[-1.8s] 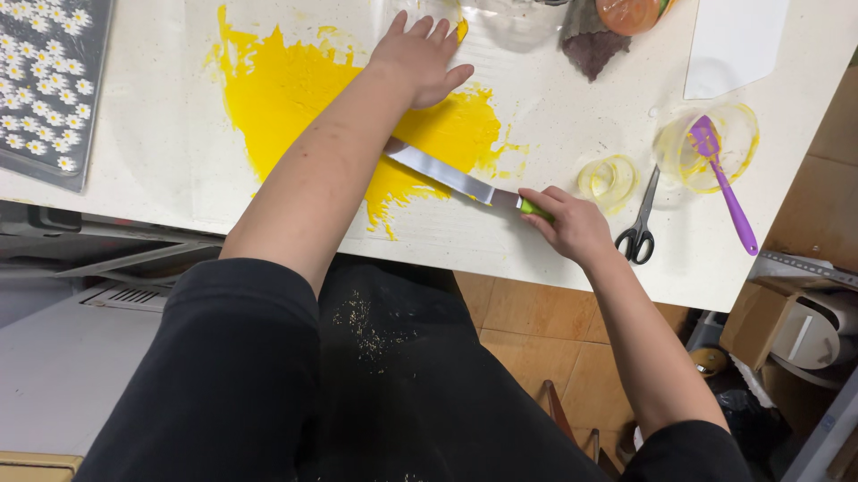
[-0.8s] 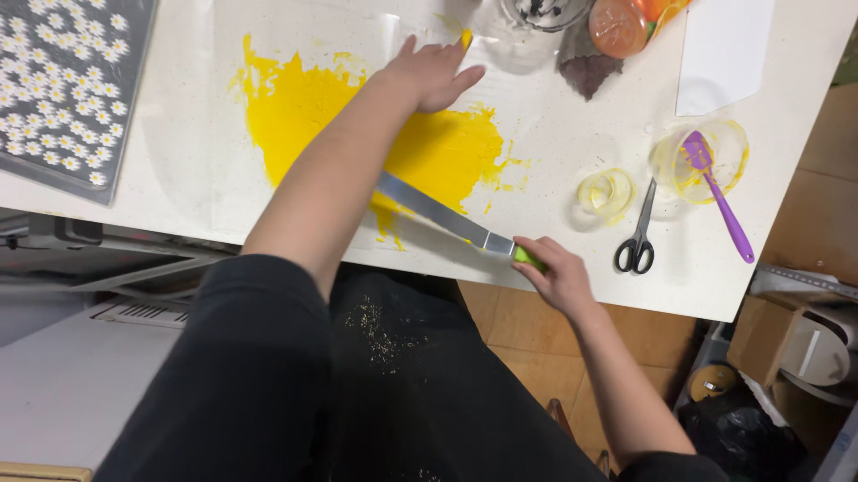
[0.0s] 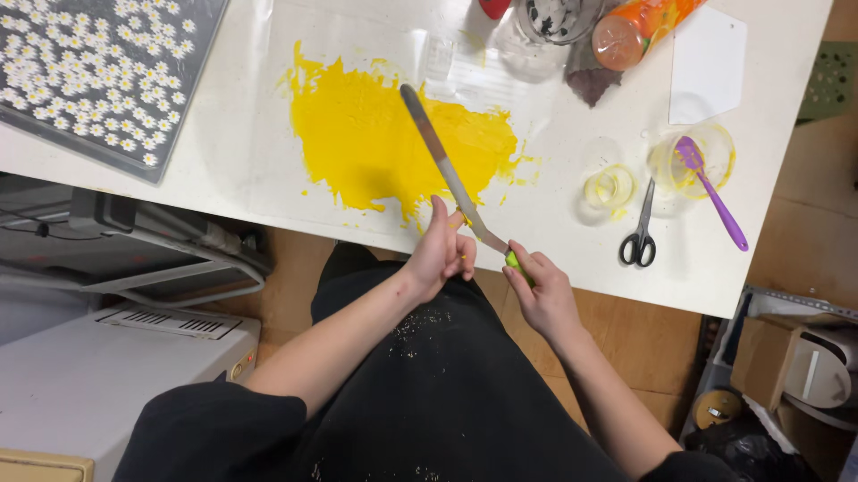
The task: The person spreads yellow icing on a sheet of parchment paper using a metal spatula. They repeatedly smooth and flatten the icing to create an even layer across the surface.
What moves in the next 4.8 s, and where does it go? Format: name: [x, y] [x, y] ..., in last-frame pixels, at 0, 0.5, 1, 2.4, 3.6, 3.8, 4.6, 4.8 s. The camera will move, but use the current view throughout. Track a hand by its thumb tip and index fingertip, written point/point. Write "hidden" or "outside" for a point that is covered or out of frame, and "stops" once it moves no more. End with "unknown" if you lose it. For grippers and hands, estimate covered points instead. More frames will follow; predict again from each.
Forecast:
metal offset spatula with green handle: [459, 193] [471, 232] [514, 271] [502, 267] [496, 255] [495, 257] [464, 265] [459, 276]
left hand: [431, 198]/[477, 212] [406, 181]/[456, 205] [405, 163]/[452, 192] [438, 223]/[435, 195] [433, 221]/[439, 197] [432, 221]/[438, 195] [466, 219]/[469, 242] [465, 190]/[473, 218]
right hand: [507, 272]/[511, 246] [520, 295]/[520, 268] [559, 340]/[565, 310] [521, 332]/[533, 310] [511, 322]/[524, 302] [507, 325]/[521, 305] [440, 339]/[465, 328] [442, 350]/[465, 336]

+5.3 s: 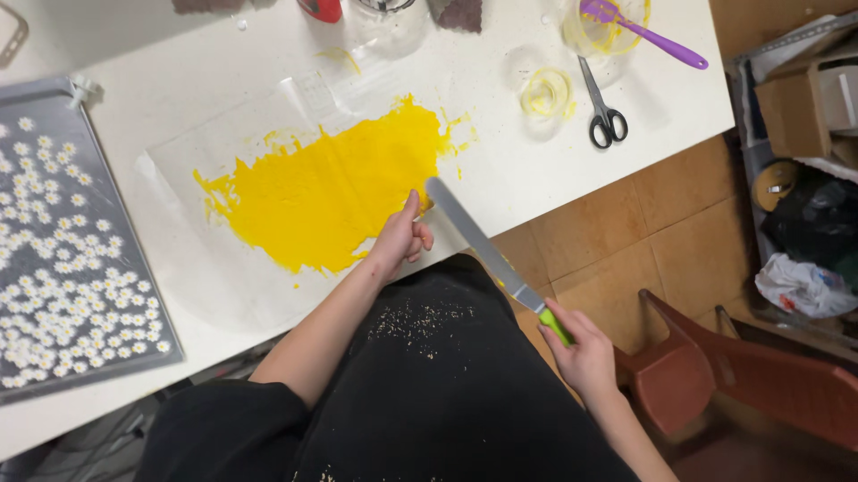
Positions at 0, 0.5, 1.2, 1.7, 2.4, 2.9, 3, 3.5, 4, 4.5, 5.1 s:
metal offset spatula with green handle: [497, 262] [497, 248] [479, 302] [452, 311] [418, 293] [431, 265] [418, 264] [449, 318] [409, 302] [415, 278] [441, 278]
left hand: [411, 194]/[431, 215] [407, 225]/[405, 227] [307, 285]/[307, 265] [255, 296]/[253, 270] [254, 299]/[249, 273] [258, 304]/[254, 278] stops
right hand: [542, 328]/[547, 299] [544, 305]/[547, 279] [503, 364]/[514, 342] [467, 378]/[480, 356] [449, 361]/[458, 338] [447, 340]/[460, 318] [438, 338]/[450, 316] [459, 388]/[471, 366] [448, 364]/[452, 340] [444, 347]/[451, 324] [463, 350]/[474, 327]

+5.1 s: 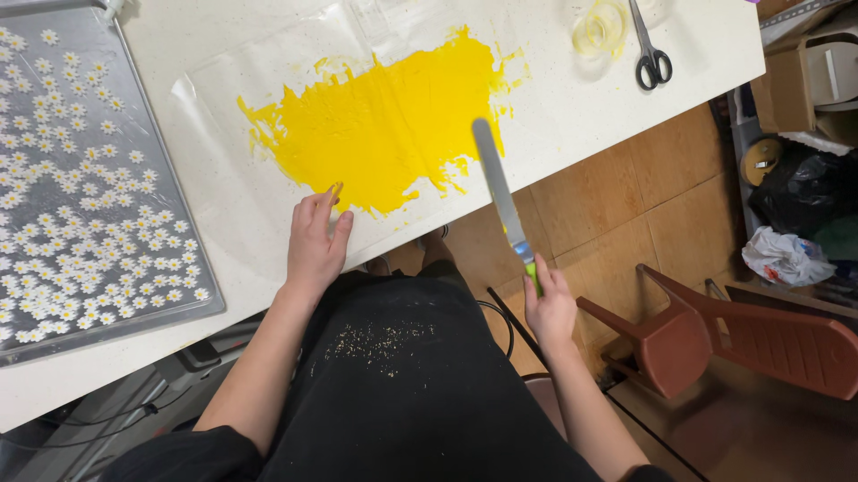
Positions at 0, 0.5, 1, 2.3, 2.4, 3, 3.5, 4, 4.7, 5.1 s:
metal offset spatula with green handle: [505, 209] [482, 206] [486, 207] [506, 257] [512, 258] [511, 251] [542, 236] [551, 202] [542, 196] [550, 170]
translucent sheet covered with yellow icing: [367, 122] [367, 122] [367, 122] [367, 122] [367, 122] [390, 159] [390, 152] [379, 122] [379, 140] [381, 158]
left hand: [349, 215]/[336, 189] [346, 215]/[333, 188] [339, 213]/[327, 187] [330, 211]/[318, 185] [330, 211]/[317, 185] [331, 212]/[319, 186] [290, 164]/[256, 132] [283, 69]/[234, 27] [365, 210]/[325, 188] [343, 210]/[300, 197]
right hand: [528, 278]/[539, 256] [511, 276]/[519, 253] [516, 279]/[524, 255] [537, 315]/[544, 293] [544, 318]/[552, 297] [547, 317]/[554, 294] [567, 307]/[579, 285] [556, 276]/[568, 257] [597, 240]/[595, 217] [619, 210]/[615, 186]

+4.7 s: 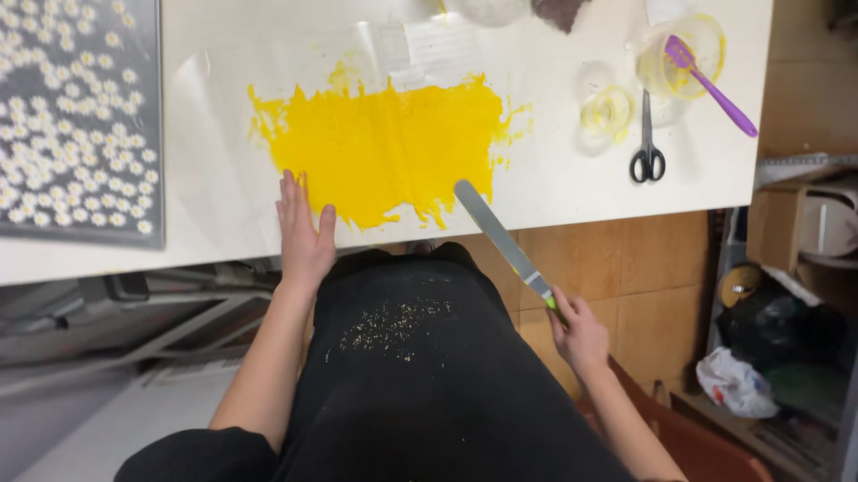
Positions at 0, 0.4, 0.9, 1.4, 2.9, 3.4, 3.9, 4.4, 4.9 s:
metal offset spatula with green handle: [511, 252] [525, 229] [554, 260] [570, 276] [455, 275] [444, 274] [473, 284] [439, 246] [475, 310]
translucent sheet covered with yellow icing: [375, 147] [374, 168] [395, 130] stops
left hand: [331, 207]/[301, 173] [312, 200]/[274, 174] [295, 198]/[258, 177] [292, 200]/[254, 180] [468, 65]/[460, 18] [467, 63]/[462, 20] [467, 61]/[462, 23] [468, 56]/[461, 19] [431, 8]/outside
right hand: [548, 311]/[552, 288] [576, 289]/[578, 265] [598, 312]/[599, 289] [620, 328]/[620, 305] [474, 339]/[488, 319] [461, 339]/[474, 320] [483, 346]/[496, 329] [453, 314]/[464, 292] [485, 377]/[501, 356]

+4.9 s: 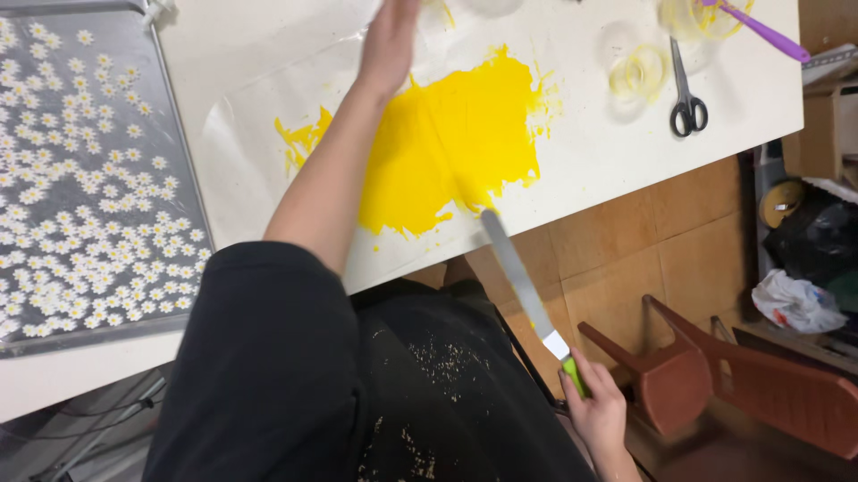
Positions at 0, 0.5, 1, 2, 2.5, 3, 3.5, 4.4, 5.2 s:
metal offset spatula with green handle: [532, 303] [509, 202] [472, 124] [455, 139] [464, 163] [491, 201] [466, 185] [507, 202] [595, 186]
left hand: [419, 3]/outside [363, 170]/[344, 139] [367, 56]/[353, 32] [366, 42]/[335, 23] [367, 38]/[336, 20] [369, 49]/[338, 23] [308, 207]/[294, 184] [458, 220]/[509, 191] [447, 212]/[473, 192]
right hand: [561, 368]/[572, 343] [539, 275]/[549, 250] [539, 168]/[536, 140] [534, 140]/[518, 124] [540, 155]/[524, 142] [566, 185]/[547, 171] [544, 179]/[528, 162] [592, 210]/[574, 192] [686, 196]/[668, 174]

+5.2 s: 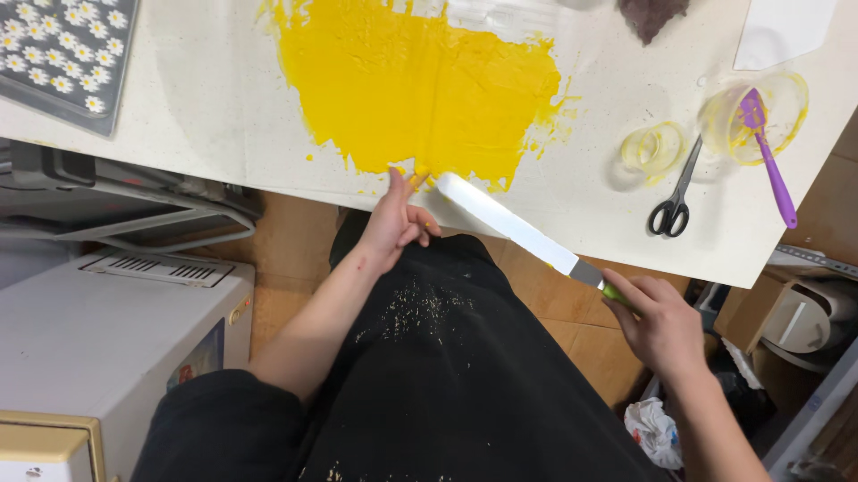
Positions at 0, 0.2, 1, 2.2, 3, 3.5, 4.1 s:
metal offset spatula with green handle: [536, 241] [499, 220] [469, 198] [519, 204] [543, 224] [458, 183] [442, 160]
left hand: [387, 168]/[430, 174] [409, 165]/[430, 188] [385, 187]/[371, 160] [369, 190]/[333, 156] [362, 188]/[331, 148] [327, 112]/[293, 60] [302, 100]/[258, 62]
right hand: [603, 300]/[601, 271] [569, 286]/[567, 256] [531, 254]/[529, 233] [588, 250]/[582, 231] [602, 275]/[601, 255] [505, 258]/[509, 234] [519, 203]/[505, 184]

